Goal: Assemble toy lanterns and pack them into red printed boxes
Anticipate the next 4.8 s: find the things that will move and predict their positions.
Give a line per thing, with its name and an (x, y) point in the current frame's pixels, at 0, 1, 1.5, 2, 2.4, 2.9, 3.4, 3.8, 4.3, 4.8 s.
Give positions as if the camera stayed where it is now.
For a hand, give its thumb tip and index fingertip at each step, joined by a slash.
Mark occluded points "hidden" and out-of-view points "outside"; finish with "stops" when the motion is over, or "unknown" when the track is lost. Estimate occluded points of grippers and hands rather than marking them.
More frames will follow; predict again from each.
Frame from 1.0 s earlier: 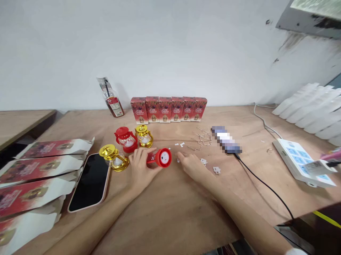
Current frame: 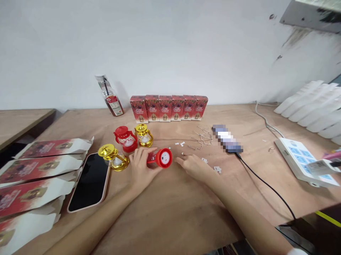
red toy lantern: (159, 158) (160, 159) (161, 159) (162, 161) (162, 161) (161, 159) (163, 162) (163, 163) (163, 165) (158, 161)
left hand: (163, 161)/(156, 150) (164, 162)/(157, 150) (164, 162)/(157, 151) (164, 162)/(160, 151) (164, 162)/(160, 152) (162, 162)/(158, 151) (165, 164)/(161, 154) (165, 163)/(161, 154) (167, 168)/(162, 154) (163, 165)/(158, 153)
right hand: (187, 164)/(179, 165) (182, 162)/(178, 164) (182, 157)/(177, 153) (179, 164)/(172, 164) (179, 164)/(172, 165) (175, 160)/(174, 154) (177, 157)/(174, 160) (179, 157)/(175, 162) (189, 146)/(192, 135) (194, 145)/(196, 142)

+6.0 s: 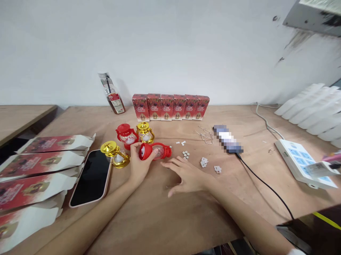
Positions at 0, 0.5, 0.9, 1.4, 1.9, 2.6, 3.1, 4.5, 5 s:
red toy lantern: (155, 151) (159, 151) (160, 153) (160, 153) (160, 154) stops
left hand: (155, 149)/(143, 145) (157, 149)/(149, 147) (158, 149)/(155, 146) (158, 149)/(156, 148) (157, 149)/(157, 148) (156, 148)/(158, 147) (158, 148)/(159, 147) (158, 151)/(151, 149) (155, 148)/(155, 146)
right hand: (167, 197)/(160, 165) (173, 165)/(174, 145) (174, 164)/(178, 144) (174, 164)/(179, 144) (174, 165)/(179, 144) (175, 163)/(178, 145) (175, 165)/(179, 145) (176, 164)/(174, 153) (172, 166)/(173, 150)

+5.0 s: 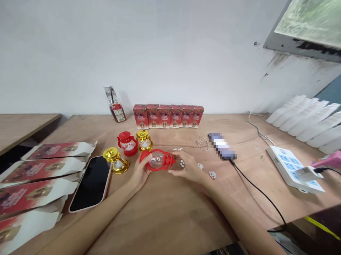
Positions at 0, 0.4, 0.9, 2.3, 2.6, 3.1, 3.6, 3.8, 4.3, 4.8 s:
red toy lantern: (157, 161) (159, 159) (162, 158) (177, 168) stops
red printed box: (60, 150) (60, 150) (60, 150) hidden (55, 104) (142, 137) (151, 199) (148, 211) (151, 197) (155, 196)
left hand: (153, 154)/(153, 153) (155, 156)/(152, 152) (162, 162)/(154, 157) unknown
right hand: (169, 171)/(170, 156) (175, 167)/(175, 154) (185, 154)/(185, 147) (167, 188)/(167, 192) (168, 191)/(162, 191) (167, 162)/(169, 146) (186, 177)/(179, 186) (187, 195)/(175, 204) (175, 190)/(170, 188) (173, 190)/(170, 177)

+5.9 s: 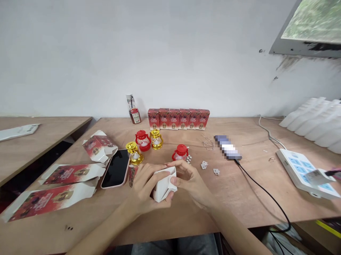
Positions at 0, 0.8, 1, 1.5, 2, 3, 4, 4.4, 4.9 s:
red toy lantern: (181, 154) (181, 154) (181, 154) (181, 154) (181, 154) (183, 133) (175, 137) stops
red printed box: (161, 183) (166, 173) (166, 174) (166, 171) (157, 158) hidden (174, 152) (175, 155) (175, 154)
left hand: (168, 187)/(171, 174) (168, 182)/(170, 163) (166, 182)/(170, 161) (157, 178)/(163, 156) (158, 159)/(141, 131) unknown
right hand: (171, 180)/(170, 168) (173, 180)/(175, 165) (174, 178)/(175, 166) (175, 175)/(176, 163) (168, 189)/(162, 187) (182, 137)/(197, 119) (175, 139)/(177, 133) (185, 129)/(183, 130) (182, 134)/(183, 136)

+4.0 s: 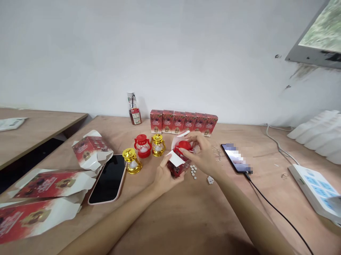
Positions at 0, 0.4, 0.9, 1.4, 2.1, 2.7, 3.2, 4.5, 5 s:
red toy lantern: (184, 148) (189, 147) (186, 147) (185, 145) (186, 144) (185, 152) (186, 157) hidden hidden
red printed box: (178, 161) (180, 165) (180, 164) (179, 165) (181, 165) (182, 165) (185, 164) (181, 164) (192, 125)
left hand: (181, 172)/(170, 154) (184, 174)/(172, 155) (183, 173)/(178, 157) (183, 170)/(177, 153) (182, 170)/(177, 153) (183, 174)/(177, 158) (183, 176)/(170, 151) (179, 171)/(168, 145) (177, 172)/(174, 155)
right hand: (183, 149)/(185, 142) (197, 138)/(195, 140) (194, 144)/(195, 147) (186, 157)/(190, 161) (186, 152)/(189, 155) (189, 154)/(182, 150) (196, 146)/(192, 129) (182, 161)/(173, 149) (192, 133)/(191, 113)

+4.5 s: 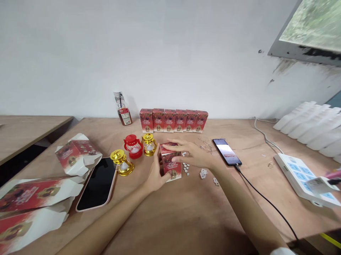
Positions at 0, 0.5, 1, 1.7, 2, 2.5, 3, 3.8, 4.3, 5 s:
red printed box: (170, 162) (179, 123) (144, 124) (142, 125) (142, 125) (142, 125) (142, 125) (140, 127) (149, 113) (179, 128)
red printed box: (190, 120) (190, 120) (190, 120) (191, 122) (191, 122) (173, 129) (153, 126) (152, 132) (152, 132) (156, 127)
red printed box: (200, 121) (200, 121) (200, 121) (200, 123) (200, 124) (186, 132) (166, 132) (166, 127) stops
left hand: (171, 170)/(159, 144) (170, 170)/(166, 154) (171, 176)/(175, 167) stops
right hand: (172, 159)/(162, 148) (182, 131)/(179, 111) (146, 130)/(144, 115) (190, 123)/(191, 109) (191, 124)/(193, 112) (178, 131)/(175, 117) (155, 131)/(159, 115) (142, 131)/(138, 120) (155, 113)/(152, 95) (180, 129)/(176, 118)

